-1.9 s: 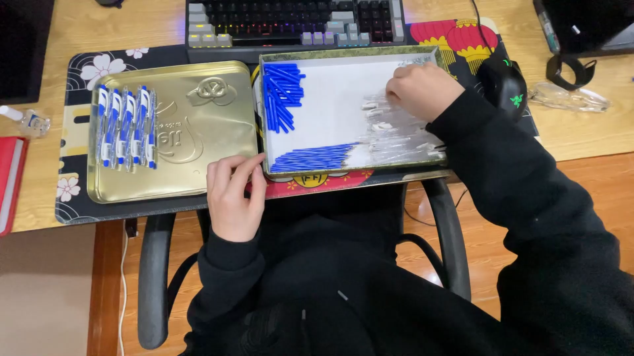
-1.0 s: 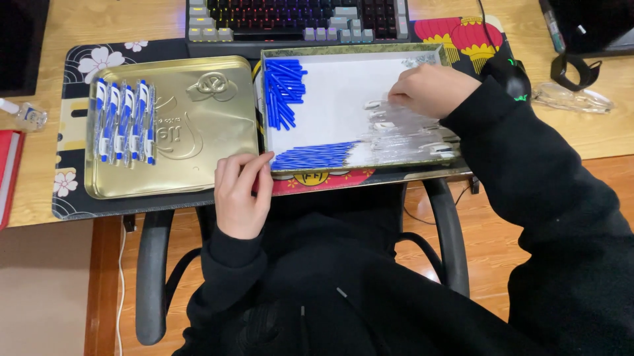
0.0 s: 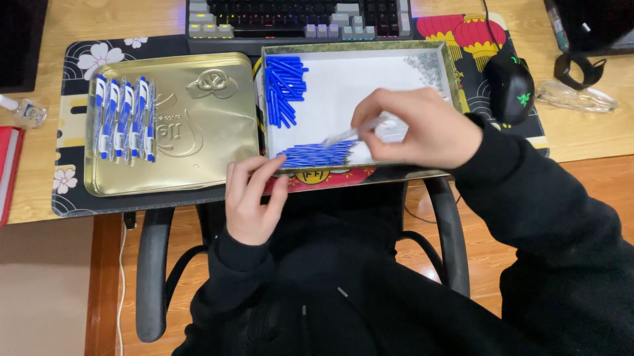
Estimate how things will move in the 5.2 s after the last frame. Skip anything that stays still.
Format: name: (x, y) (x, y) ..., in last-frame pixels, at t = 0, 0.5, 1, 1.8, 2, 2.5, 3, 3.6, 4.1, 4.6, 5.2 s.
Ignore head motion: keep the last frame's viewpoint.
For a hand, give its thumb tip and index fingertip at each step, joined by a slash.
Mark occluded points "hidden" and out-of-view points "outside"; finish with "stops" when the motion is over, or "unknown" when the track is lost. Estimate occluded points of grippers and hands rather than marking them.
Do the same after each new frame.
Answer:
clear pen barrel with white clip: (359, 131) (303, 179) (290, 201) (293, 195) (294, 199) (293, 195) (286, 189) (282, 185) (278, 186) (282, 187) (269, 187)
thin blue ink refill: hidden hidden hidden hidden hidden hidden hidden hidden (306, 131) (318, 151) (303, 166)
left hand: (282, 174)/(279, 155) (294, 189)/(291, 174) (291, 193)/(293, 190) (305, 193)/(309, 178) (304, 200)/(308, 185) (305, 193)/(307, 182) (298, 189)/(294, 177) (291, 185)/(289, 173) (289, 186)/(287, 172) (291, 184)/(298, 171) (286, 180)/(287, 172)
right hand: (365, 139)/(356, 127) (404, 74)/(405, 70) (421, 79)/(435, 85) (328, 185)/(332, 185) (317, 193)/(319, 192) (311, 187)/(314, 187) (302, 175)/(297, 160) (310, 150)/(314, 146) (315, 138)/(304, 128) (321, 145)/(315, 108) (311, 168)/(302, 138)

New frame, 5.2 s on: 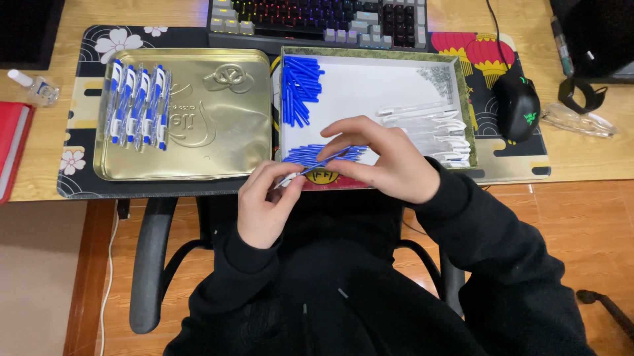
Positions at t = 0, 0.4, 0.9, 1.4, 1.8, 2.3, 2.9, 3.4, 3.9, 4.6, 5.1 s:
clear pen barrel with white clip: (284, 182) (283, 182) (279, 181) (275, 181) (289, 189) (310, 198) (309, 196) (311, 199) (314, 190) (308, 185) (283, 171)
blue pen plunger: hidden hidden (306, 90) (313, 92) (333, 174) (340, 191) (341, 189) (332, 185) (323, 182) (303, 171) (287, 164)
left hand: (301, 176)/(303, 168) (300, 178)/(296, 171) (298, 177)/(293, 171) (293, 176)/(288, 170) (305, 184)/(312, 176) (327, 196)/(333, 184) (325, 194)/(330, 185) (327, 196)/(331, 189) (325, 193)/(325, 176) (312, 188)/(313, 170) (291, 177)/(289, 160)
right hand: (330, 165)/(325, 135) (331, 69)/(328, 73) (301, 93)/(304, 86) (312, 90)/(303, 82) (341, 175)/(332, 171) (350, 189)/(343, 188) (351, 191)/(343, 186) (337, 199)/(325, 197) (339, 201)/(319, 165) (348, 192)/(331, 159) (357, 198)/(338, 173)

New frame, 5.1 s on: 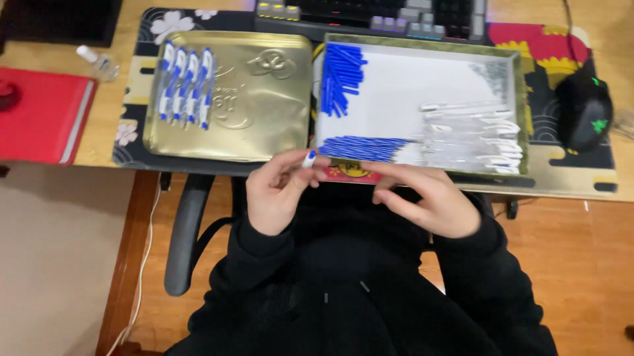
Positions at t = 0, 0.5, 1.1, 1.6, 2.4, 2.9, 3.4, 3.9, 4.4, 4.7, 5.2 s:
clear pen barrel with white clip: (307, 161) (208, 123) (210, 89) (202, 87) (205, 93) stops
blue pen plunger: (312, 154) (185, 140) hidden hidden (202, 127) stops
clear pen barrel with white clip: hidden hidden hidden hidden hidden hidden (449, 123) (453, 142) (381, 175) (390, 207) (342, 209)
left hand: (315, 167)/(314, 150) (203, 129)/(191, 128) (209, 113)/(209, 111) (199, 108)/(199, 108) (292, 152)/(295, 143) (293, 154)/(298, 147) (294, 157)/(301, 150) (321, 169)/(327, 158) (339, 185)/(340, 161) (344, 205)/(351, 183) (338, 205)/(343, 192)
right hand: (382, 194)/(364, 166) (363, 197)/(344, 176) (363, 205)/(343, 191) (392, 192)/(374, 182) (444, 144)/(439, 132) (447, 148)/(449, 140) (441, 126)/(438, 119) (424, 143)/(418, 128) (421, 145)/(406, 120) (455, 85)/(459, 77) (470, 76)/(479, 86)

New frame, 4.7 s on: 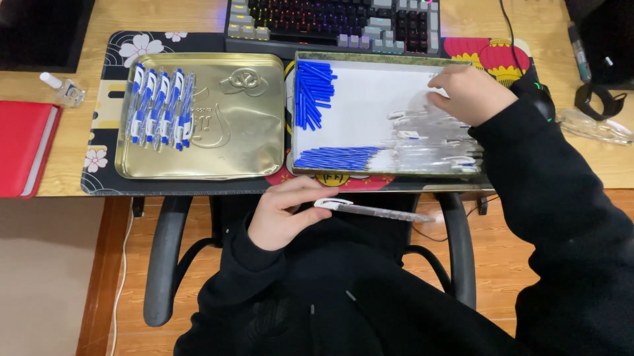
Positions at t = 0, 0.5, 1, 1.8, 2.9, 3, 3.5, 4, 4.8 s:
clear pen barrel with white clip: (372, 211) (327, 215) (326, 213) (325, 215) (318, 204) (318, 202) (320, 197) (310, 188) (314, 192)
left hand: (330, 211)/(335, 190) (323, 212)/(327, 198) (324, 207)/(328, 196) (326, 208)/(326, 199) (338, 204)/(330, 196) (336, 202)/(331, 192) (336, 198)/(329, 188) (323, 189)/(323, 180) (326, 193)/(330, 181)
right hand: (428, 95)/(431, 87) (440, 86)/(450, 95) (438, 81)/(445, 83) (431, 81)/(437, 86) (339, 194)/(338, 196) (339, 192)/(341, 192) (330, 199)/(344, 191) (417, 103)/(427, 104) (351, 155)/(351, 151)

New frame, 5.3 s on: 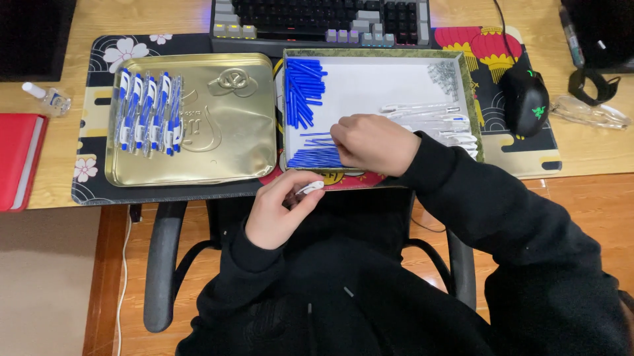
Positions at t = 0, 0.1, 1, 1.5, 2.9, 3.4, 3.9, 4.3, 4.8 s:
clear pen barrel with white clip: (307, 189) (306, 188) (296, 191) (294, 188) (291, 185) (309, 196) (309, 199) (314, 200) (302, 194)
thin blue ink refill: hidden (332, 134) (356, 163) (327, 176) hidden hidden hidden hidden hidden
blue pen plunger: hidden hidden hidden hidden (323, 80) (348, 182) (342, 186) (338, 192) (318, 183)
left hand: (318, 191)/(322, 178) (318, 190)/(323, 174) (316, 187)/(318, 183) (314, 182)/(312, 171) (311, 181)/(306, 170) (323, 191)/(329, 179) (326, 193)/(330, 185) (331, 194)/(333, 186) (319, 188)/(320, 177)
right hand: (341, 146)/(343, 142) (344, 140)/(340, 136) (374, 148)/(372, 141) (345, 167)/(328, 166) (322, 86)/(310, 66) (350, 184)/(342, 176) (346, 191)/(340, 179) (341, 190)/(342, 184) (342, 185)/(329, 160)

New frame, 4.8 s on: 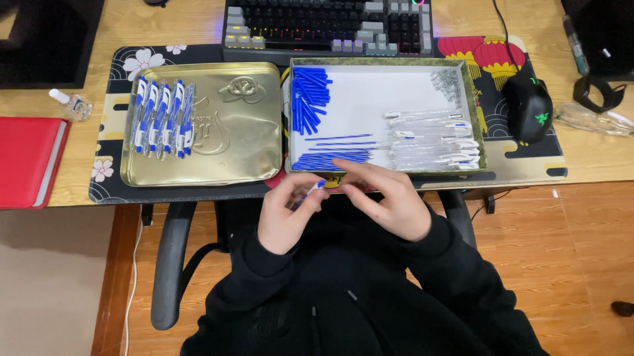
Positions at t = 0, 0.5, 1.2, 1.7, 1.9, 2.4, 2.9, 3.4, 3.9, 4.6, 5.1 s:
clear pen barrel with white clip: (305, 195) (278, 202) (278, 209) (250, 147) (226, 117) (222, 112) (211, 110) (196, 104) (193, 122) stops
blue pen plunger: (321, 184) (251, 170) (250, 143) (249, 121) (238, 88) (238, 94) (221, 89) (200, 87) (195, 88) stops
clear pen barrel with white clip: hidden hidden hidden hidden hidden hidden hidden hidden hidden (422, 160) (360, 176)
left hand: (322, 191)/(323, 180) (248, 165)/(258, 195) (248, 166)/(257, 193) (248, 147)/(248, 125) (224, 120)/(220, 100) (219, 121)/(223, 114) (216, 122)/(214, 113) (211, 124)/(200, 109) (253, 151)/(254, 134) (285, 170)/(292, 158) (316, 192)/(318, 178)
right hand: (344, 187)/(332, 163) (345, 190)/(332, 186) (336, 198)/(323, 195) (331, 204)/(320, 202) (331, 206)/(321, 205) (331, 209)/(322, 206) (330, 211)/(321, 208) (376, 177)/(371, 168) (422, 153)/(420, 144) (413, 164)/(406, 155) (380, 173)/(366, 156)

